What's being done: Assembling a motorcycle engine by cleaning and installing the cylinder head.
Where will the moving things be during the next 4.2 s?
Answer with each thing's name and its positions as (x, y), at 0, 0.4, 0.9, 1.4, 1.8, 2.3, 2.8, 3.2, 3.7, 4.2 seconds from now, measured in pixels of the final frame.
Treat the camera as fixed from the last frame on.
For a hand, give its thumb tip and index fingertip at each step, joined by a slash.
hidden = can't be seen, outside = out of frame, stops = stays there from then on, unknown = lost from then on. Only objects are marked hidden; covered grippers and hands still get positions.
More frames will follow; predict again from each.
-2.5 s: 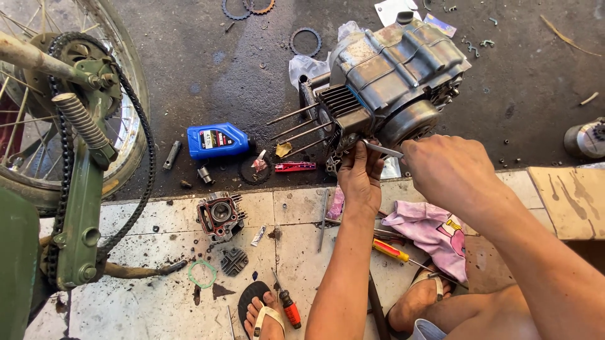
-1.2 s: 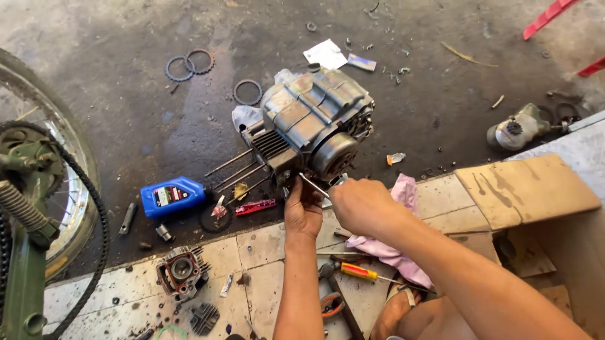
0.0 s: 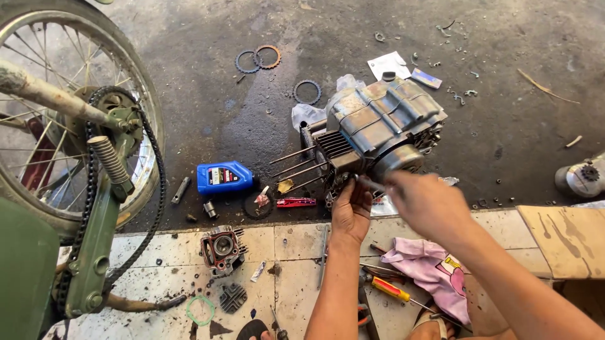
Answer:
silver wrench: (376, 186) (368, 197) (367, 198) (369, 198) (372, 195) (394, 168) (378, 188) (379, 194) (382, 179) (381, 178)
right hand: (397, 201)/(396, 191) (386, 221)/(385, 212) (381, 228)/(381, 219) (384, 230)/(385, 221) (389, 223)/(392, 219) (411, 196)/(426, 196) (399, 200)/(412, 202) (396, 217)/(400, 215) (404, 195)/(404, 187) (395, 188)/(402, 192)

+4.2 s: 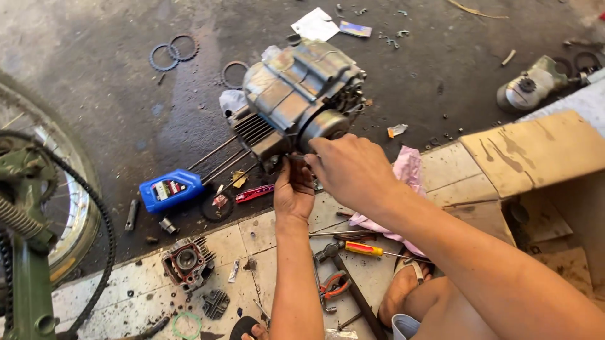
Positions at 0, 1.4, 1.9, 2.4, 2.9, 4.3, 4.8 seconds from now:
silver wrench: (302, 157) (302, 186) (305, 178) (306, 174) (301, 167) (311, 171) (306, 168)
right hand: (317, 164)/(328, 165) (324, 219)/(330, 222) (328, 205)/(330, 203) (324, 199)/(324, 188) (313, 185)/(316, 176) (330, 189)/(335, 177) (324, 183)/(324, 172)

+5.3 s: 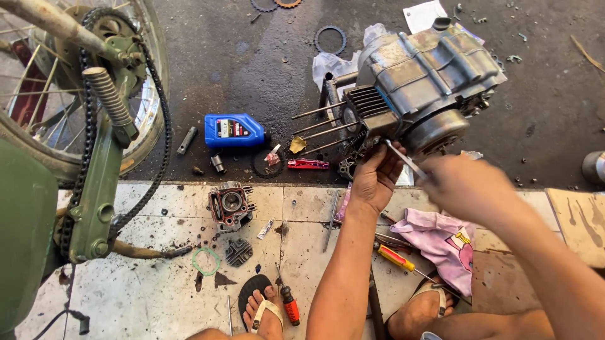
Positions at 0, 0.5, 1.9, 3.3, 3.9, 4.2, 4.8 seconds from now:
silver wrench: (408, 161) (409, 163) (398, 167) (405, 171) (407, 156) (402, 148) (406, 160)
right hand: (425, 184)/(428, 183) (428, 183)/(433, 183) (414, 195)/(412, 188) (416, 203)/(434, 210) (430, 157)/(449, 171) (434, 153)/(445, 160) (417, 168)/(433, 182)

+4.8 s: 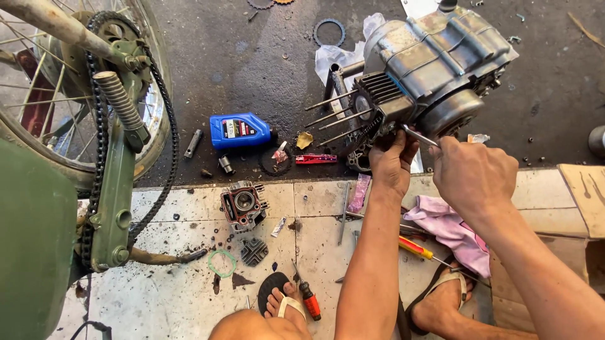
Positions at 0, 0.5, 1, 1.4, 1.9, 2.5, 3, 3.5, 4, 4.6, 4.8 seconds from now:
silver wrench: (426, 141) (425, 145) (375, 222) (351, 259) (352, 252) stops
small silver sealant tube: (278, 227) (278, 227) (278, 227) (278, 227) (278, 227) (278, 227) (279, 217) (280, 206) (277, 203) (257, 202) (261, 199)
left hand: (400, 132)/(400, 127) (401, 133)/(400, 127) (385, 159)/(378, 157) (373, 199)/(370, 193) (260, 205)/(255, 188) (248, 241)/(221, 223) (261, 224)/(215, 211) (253, 224)/(224, 208) (250, 219)/(245, 217) (264, 215)/(224, 207) (270, 208)/(226, 206)
right hand: (438, 147)/(454, 161) (436, 154)/(447, 169) (415, 217)/(415, 217) (372, 259)/(372, 252) (374, 247)/(375, 239) (320, 241)/(315, 235) (283, 229)/(277, 225) (280, 211)/(278, 194) (277, 205)/(277, 195) (262, 202)/(254, 195) (265, 199)/(259, 197)

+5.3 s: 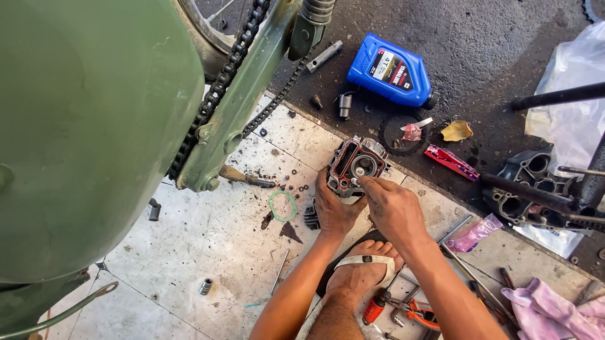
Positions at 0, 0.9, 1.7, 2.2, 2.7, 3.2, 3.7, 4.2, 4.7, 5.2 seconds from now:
small silver sealant tube: (357, 181) (363, 187) (376, 181) (364, 186) (384, 175) (382, 174) (391, 164) (384, 147) (374, 137) (363, 135)
left hand: (371, 192)/(328, 169) (371, 195)/(325, 170) (371, 194)/(326, 170) (371, 194)/(326, 170) (371, 194)/(327, 170) (370, 192)/(327, 167) (365, 193)/(329, 161) (360, 193)/(332, 153) stops
right hand: (369, 190)/(363, 187) (383, 201)/(374, 195) (388, 190)/(383, 186) (385, 198)/(379, 195) (392, 186)/(386, 183) (393, 182)/(387, 178) (401, 172)/(396, 169) (395, 161)/(388, 159) (386, 141)/(380, 141) (372, 138)/(366, 137)

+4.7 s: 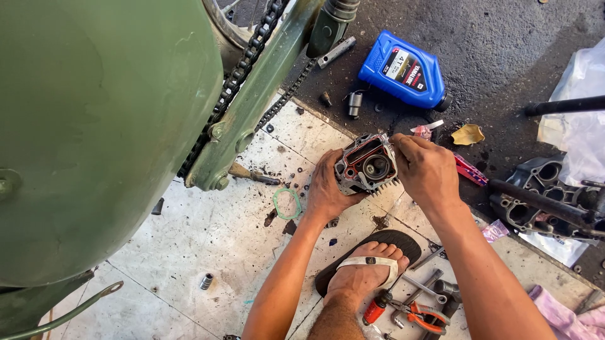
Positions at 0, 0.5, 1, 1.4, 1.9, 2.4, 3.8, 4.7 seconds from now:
small silver sealant tube: (387, 141) (375, 138) hidden hidden hidden hidden (359, 176) (360, 178)
right hand: (399, 145)/(392, 145) (384, 142)/(378, 141) (361, 157)/(352, 154) (356, 167)/(344, 164) (356, 179)/(345, 175) (361, 189)/(350, 186) (373, 183)/(363, 181) (376, 189)/(367, 188)

